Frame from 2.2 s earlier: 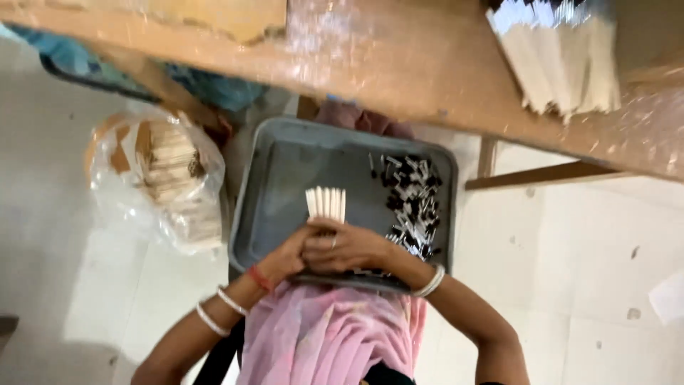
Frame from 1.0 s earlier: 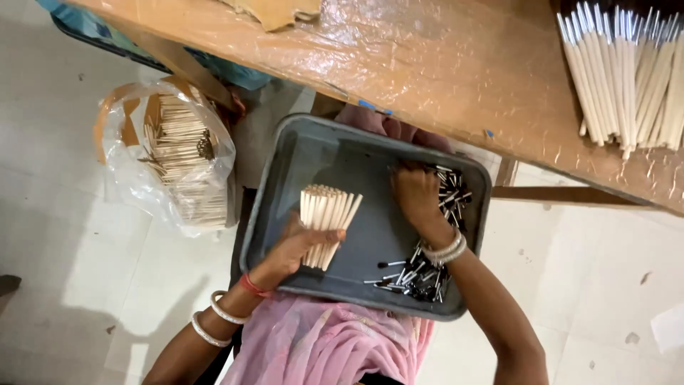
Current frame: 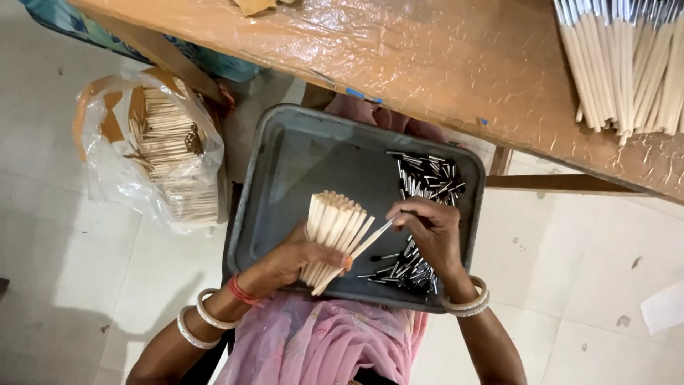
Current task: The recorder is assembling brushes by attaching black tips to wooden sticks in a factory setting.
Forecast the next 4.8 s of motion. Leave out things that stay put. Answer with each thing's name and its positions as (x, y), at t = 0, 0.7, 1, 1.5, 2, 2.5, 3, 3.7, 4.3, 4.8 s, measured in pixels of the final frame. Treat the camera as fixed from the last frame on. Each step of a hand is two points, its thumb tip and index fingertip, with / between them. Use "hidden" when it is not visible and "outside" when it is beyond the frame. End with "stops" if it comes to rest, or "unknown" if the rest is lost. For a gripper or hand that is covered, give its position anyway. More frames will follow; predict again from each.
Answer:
bundle of wooden sticks: (331, 236) (313, 224) (332, 230) (353, 236) (343, 229) (344, 239) (315, 200) (338, 238) (338, 239) (323, 241)
black-tipped wooden brush: (358, 252) (281, 173) stops
black-tipped wooden brush: hidden hidden hidden hidden hidden (376, 248) (324, 189) (278, 177) stops
black-tipped wooden brush: hidden hidden hidden hidden hidden hidden hidden (356, 258) (364, 238) (283, 175)
left hand: (344, 259)/(348, 241) (330, 230)/(326, 214) (349, 239)/(347, 231) (369, 250)/(366, 242) (363, 245)/(358, 240) (361, 258)/(363, 244) (308, 214)/(313, 193) (359, 256)/(355, 246) (353, 261)/(347, 243) (337, 250)/(331, 227)
right hand: (397, 212)/(392, 212) (445, 196)/(425, 189) (435, 202)/(424, 192) (432, 212)/(426, 204) (427, 207)/(419, 197) (415, 220)/(416, 213) (400, 195)/(402, 191) (417, 224)/(409, 217) (389, 230)/(382, 222) (439, 226)/(443, 228)

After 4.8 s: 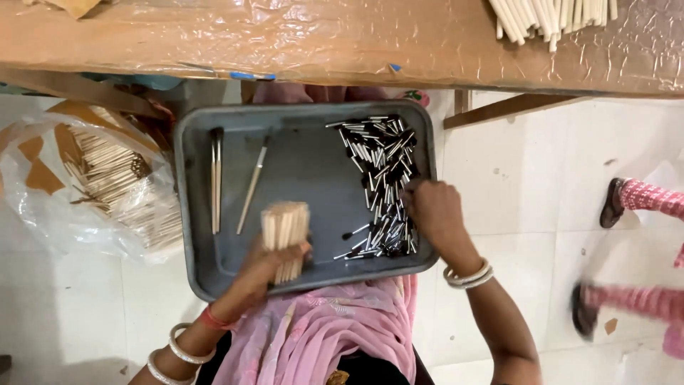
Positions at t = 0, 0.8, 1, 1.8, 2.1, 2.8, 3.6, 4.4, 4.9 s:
bundle of wooden sticks: (285, 237) (304, 237) (304, 239) (249, 208) (260, 204) (296, 234) (286, 232) (295, 220) (306, 189)
black-tipped wooden brush: hidden (331, 242) (336, 236) (268, 203) (280, 205) (218, 202) (218, 202) hidden hidden
black-tipped wooden brush: hidden hidden hidden hidden hidden (334, 230) (335, 219) (255, 208) hidden
left hand: (301, 243)/(291, 221) (323, 255)/(322, 250) (322, 258)/(323, 249) (238, 225)/(240, 206) (278, 226)/(273, 226) (313, 251)/(315, 250) (311, 244)/(310, 244) (313, 233)/(299, 217) (322, 202)/(324, 193)
right hand: (403, 192)/(409, 193) (391, 199)/(388, 193) (380, 201)/(378, 195) (348, 152)/(358, 149) (376, 174)/(373, 160) (370, 190)/(376, 183) (368, 185)/(366, 180) (350, 141)/(344, 121) (371, 157)/(375, 149)

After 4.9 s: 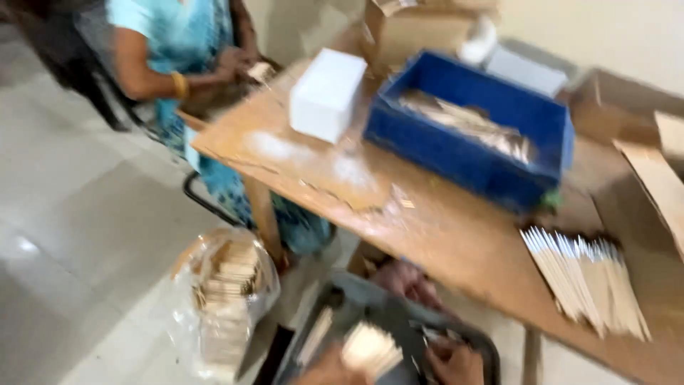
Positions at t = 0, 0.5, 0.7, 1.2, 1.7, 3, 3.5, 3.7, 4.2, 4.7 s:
bundle of wooden sticks: (369, 353) (374, 362) (373, 359) (357, 347) (340, 349) (345, 379) outside (350, 382) (356, 370) (334, 358)
black-tipped wooden brush: hidden (412, 366) (414, 361) (385, 332) (359, 312) stops
black-tipped wooden brush: hidden hidden hidden hidden (361, 370) (348, 312) stops
black-tipped wooden brush: hidden hidden hidden hidden hidden (363, 382) outside outside outside (357, 332)
left hand: (378, 372)/(380, 367) (388, 382)/outside (385, 379)/(383, 380) (337, 359)/(348, 336) (357, 369)/(356, 367) outside outside outside outside/(368, 383) (346, 380)/(342, 369)
right hand: (431, 356)/(434, 352) (454, 361)/(444, 361) (446, 356)/(437, 355) (406, 350)/(404, 346) (423, 355)/(421, 348) (419, 384)/(419, 371) (420, 372)/(416, 370) (423, 380)/(419, 376) (414, 381)/(415, 380) (422, 381)/(423, 376)

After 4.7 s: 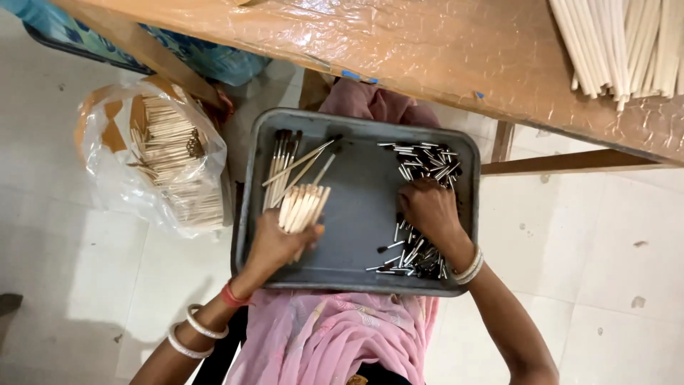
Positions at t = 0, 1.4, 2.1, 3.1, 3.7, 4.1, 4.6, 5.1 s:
bundle of wooden sticks: (301, 212) (335, 235) (327, 237) (325, 237) (337, 234) (296, 204) (309, 225) (322, 220)
black-tipped wooden brush: (317, 180) (296, 178) hidden hidden hidden hidden hidden hidden
black-tipped wooden brush: hidden (348, 219) (320, 180) (320, 180) (320, 180) hidden hidden hidden
black-tipped wooden brush: hidden hidden hidden (362, 240) (365, 230) (322, 182) hidden hidden
black-tipped wooden brush: hidden hidden hidden hidden hidden hidden (345, 227) (359, 226)
left hand: (320, 229)/(314, 218) (322, 245)/(325, 223) (335, 255)/(335, 248) (343, 249)/(344, 251) (331, 256)/(337, 238) (287, 220)/(292, 198) (328, 235)/(335, 240) (336, 242)/(335, 237)
right hand: (403, 198)/(403, 192) (374, 205)/(368, 204) (430, 220)/(420, 213) (416, 215)/(413, 206) (392, 217)/(389, 211) (390, 153)/(385, 143) (394, 187)/(390, 183) (388, 202)/(384, 201)

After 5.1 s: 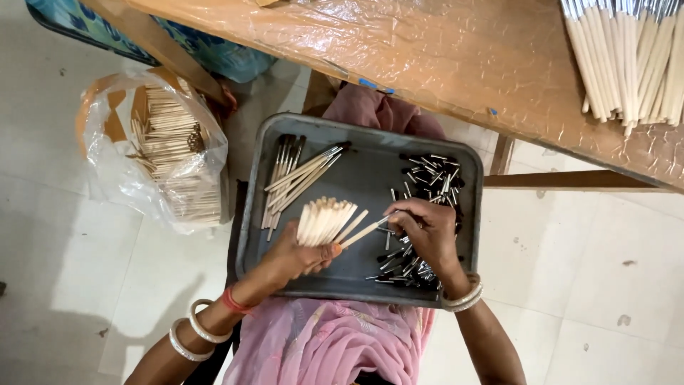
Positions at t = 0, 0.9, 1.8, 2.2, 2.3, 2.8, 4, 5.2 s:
bundle of wooden sticks: (324, 226) (325, 234) (337, 236) (306, 214) (313, 237) (325, 245) (311, 234) (315, 237)
black-tipped wooden brush: hidden (352, 243) (365, 242) (323, 192) hidden hidden hidden hidden
black-tipped wooden brush: hidden hidden hidden hidden hidden hidden (342, 243) (332, 222)
left hand: (338, 248)/(337, 242) (346, 246)/(344, 248) (344, 253)/(348, 243) (315, 234)/(321, 222) (324, 248)/(331, 240) (345, 257)/(348, 255) (333, 246)/(331, 243) (329, 252)/(335, 244)
right hand: (391, 211)/(388, 210) (404, 214)/(403, 202) (396, 222)/(399, 218) (388, 189)/(390, 181) (389, 190)/(393, 185) (402, 214)/(394, 214) (398, 227)/(397, 217) (402, 251)/(388, 241)

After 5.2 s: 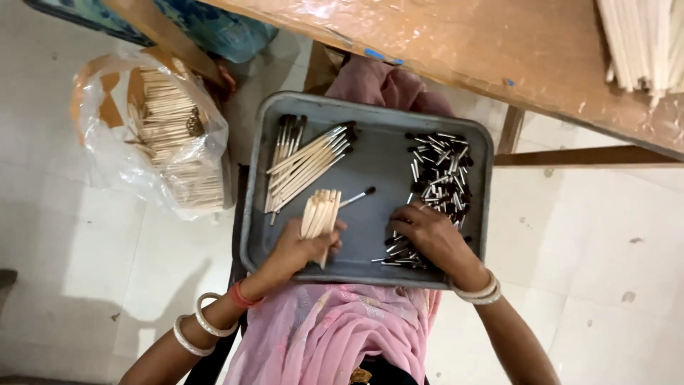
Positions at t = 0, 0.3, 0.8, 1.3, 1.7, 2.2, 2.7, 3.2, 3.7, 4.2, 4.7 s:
bundle of wooden sticks: (320, 222) (329, 232) (324, 231) (315, 211) (322, 213) (333, 233) (329, 234) (327, 232) (326, 232) (328, 233) (337, 241)
black-tipped wooden brush: (337, 206) (312, 190) (312, 190) hidden hidden hidden hidden hidden hidden hidden hidden
black-tipped wooden brush: hidden hidden (364, 237) (336, 191) (327, 190) (314, 188) hidden hidden hidden hidden hidden
black-tipped wooden brush: hidden hidden hidden hidden hidden (371, 245) (368, 246) (366, 244) (342, 219) (319, 200) hidden
black-tipped wooden brush: hidden hidden hidden hidden hidden hidden hidden hidden hidden (365, 239) (346, 221)
left hand: (334, 237)/(339, 229) (339, 246)/(342, 241) (345, 245)/(344, 246) (302, 230)/(303, 211) (337, 227)/(340, 222) (355, 245)/(355, 248) (350, 247)/(350, 246) (347, 245)/(346, 249) (312, 247)/(319, 223) (344, 253)/(349, 241) (323, 248)/(332, 224)
right hand: (408, 235)/(394, 225) (412, 230)/(401, 220) (416, 217)/(404, 207) (422, 199)/(418, 179) (437, 219)/(422, 213) (425, 223)/(420, 214) (411, 240)/(406, 224) (404, 233)/(399, 224) (408, 219)/(393, 197) (409, 217)/(399, 212) (388, 216)/(386, 197)

